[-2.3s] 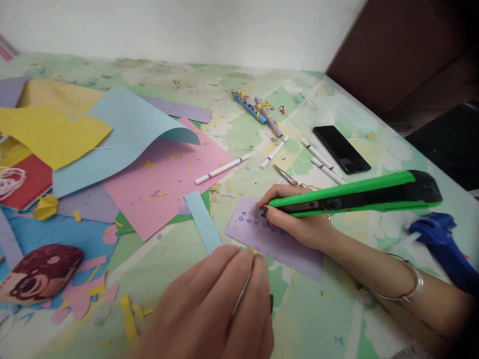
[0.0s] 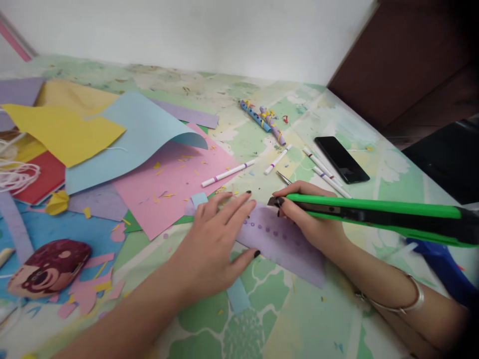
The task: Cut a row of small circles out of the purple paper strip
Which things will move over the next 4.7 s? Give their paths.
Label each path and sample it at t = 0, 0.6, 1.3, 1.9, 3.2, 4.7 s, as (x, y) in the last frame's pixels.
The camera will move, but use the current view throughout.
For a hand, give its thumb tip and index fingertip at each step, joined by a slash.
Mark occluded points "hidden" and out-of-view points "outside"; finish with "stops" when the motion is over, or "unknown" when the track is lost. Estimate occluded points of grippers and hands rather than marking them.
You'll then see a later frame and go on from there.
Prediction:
green and black utility knife: (374, 214) (391, 236) (391, 232) (365, 242) (348, 232) (352, 230)
purple paper strip with drawn circles: (278, 239) (270, 234) (273, 250) (254, 222) (253, 226) (246, 225)
left hand: (252, 244)/(257, 206) (260, 253)/(234, 233) (257, 273)/(254, 240) (242, 233)/(239, 249) (237, 238)/(235, 223) (244, 259)/(250, 241)
right hand: (282, 200)/(276, 198) (299, 187)/(295, 181) (294, 209)/(288, 207) (269, 240)/(264, 233) (266, 243)/(259, 243) (269, 241)/(264, 241)

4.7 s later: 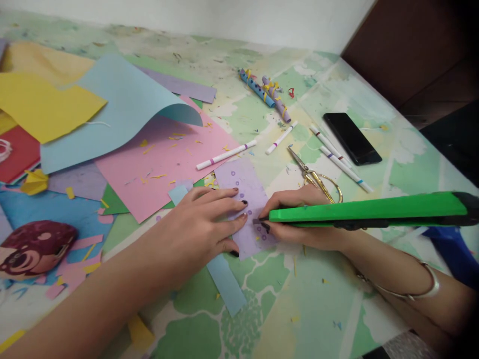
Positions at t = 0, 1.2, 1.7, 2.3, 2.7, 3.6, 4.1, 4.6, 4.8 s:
green and black utility knife: (367, 212) (369, 203) (378, 205) (377, 203) (383, 210) (418, 192) (473, 279) (390, 310) (384, 325)
purple paper strip with drawn circles: (245, 207) (245, 207) (244, 206) (243, 201) (242, 200) (250, 192) (278, 257) (257, 270) (254, 273)
left hand: (243, 242)/(250, 224) (256, 238)/(256, 216) (254, 234)/(254, 216) (273, 231)/(254, 228) (270, 231)/(253, 230) (252, 211)/(263, 213) (255, 222)/(257, 232) (259, 221)/(259, 206) (253, 222)/(256, 206)
right hand: (271, 224)/(265, 224) (275, 218)/(269, 218) (276, 217)/(272, 218) (278, 207)/(274, 207) (279, 209)/(276, 208) (323, 157)/(315, 138) (300, 223)/(322, 209) (282, 240)/(304, 253) (281, 245)/(301, 263)

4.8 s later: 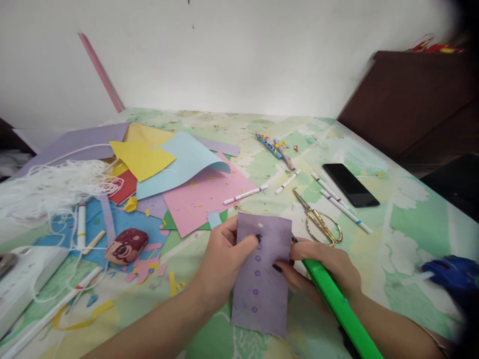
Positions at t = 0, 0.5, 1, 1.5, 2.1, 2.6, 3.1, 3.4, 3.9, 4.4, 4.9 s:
green and black utility knife: (343, 311) (349, 302) (367, 291) (368, 296) (367, 295) (361, 296) (369, 283) (360, 285) (359, 291) (358, 288) (357, 294)
purple paper strip with drawn circles: (261, 273) (266, 270) (272, 271) (271, 275) (270, 276) (269, 275) (281, 260) (275, 256) (273, 256) (274, 263) (271, 265)
left hand: (262, 238)/(264, 229) (265, 234)/(265, 222) (264, 229)/(266, 221) (274, 237)/(269, 229) (271, 234)/(273, 229) (270, 232)/(274, 226) (263, 231)/(270, 225) (250, 214)/(244, 218) (272, 238)/(274, 224) (273, 236)/(272, 223) (270, 231)/(269, 225)
right hand: (281, 259)/(291, 266) (283, 248)/(294, 251) (286, 243)/(298, 244) (285, 248)/(294, 244) (285, 249)/(295, 244) (284, 250)/(294, 245) (295, 235)/(304, 234) (292, 235)/(301, 237) (290, 237)/(297, 236) (289, 238)/(297, 237) (288, 241)/(295, 240)

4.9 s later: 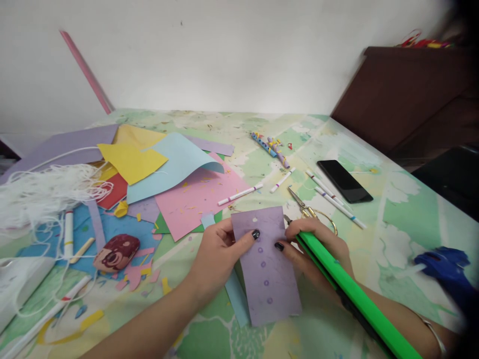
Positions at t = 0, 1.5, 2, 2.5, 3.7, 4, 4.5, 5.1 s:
green and black utility knife: (350, 292) (330, 252) (338, 220) (301, 209) (319, 219) (322, 222) (320, 218) (324, 226)
purple paper strip with drawn circles: (266, 265) (266, 259) (266, 254) stops
right hand: (282, 240)/(289, 240) (282, 217)/(281, 209) (282, 215)/(271, 210) (257, 231)/(254, 229) (263, 230)/(257, 229) stops

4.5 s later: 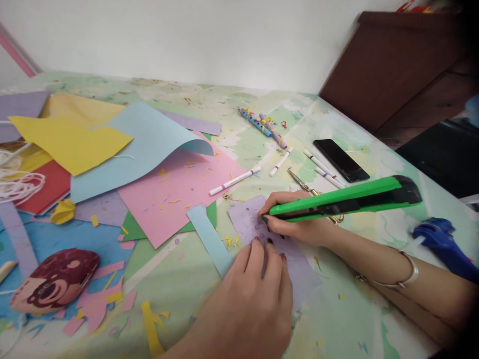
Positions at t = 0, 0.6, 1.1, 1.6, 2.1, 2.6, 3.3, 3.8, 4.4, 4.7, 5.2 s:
green and black utility knife: (341, 201) (345, 210) (347, 209) (346, 210) (346, 212) (342, 208) (335, 218) (336, 215) (343, 219) (343, 217) (340, 214)
purple paper strip with drawn circles: (272, 247) (272, 248) (273, 247) (273, 248) (273, 247) (274, 241) (271, 233) (275, 236) stops
left hand: (285, 295)/(285, 259) (285, 296)/(286, 257) (287, 296)/(285, 258) (288, 301)/(287, 259) (291, 303)/(287, 260) (306, 284)/(288, 253) (317, 263)/(294, 249) (294, 285)/(269, 248) (295, 285)/(269, 250) (293, 284)/(268, 250) (265, 255)/(257, 264)

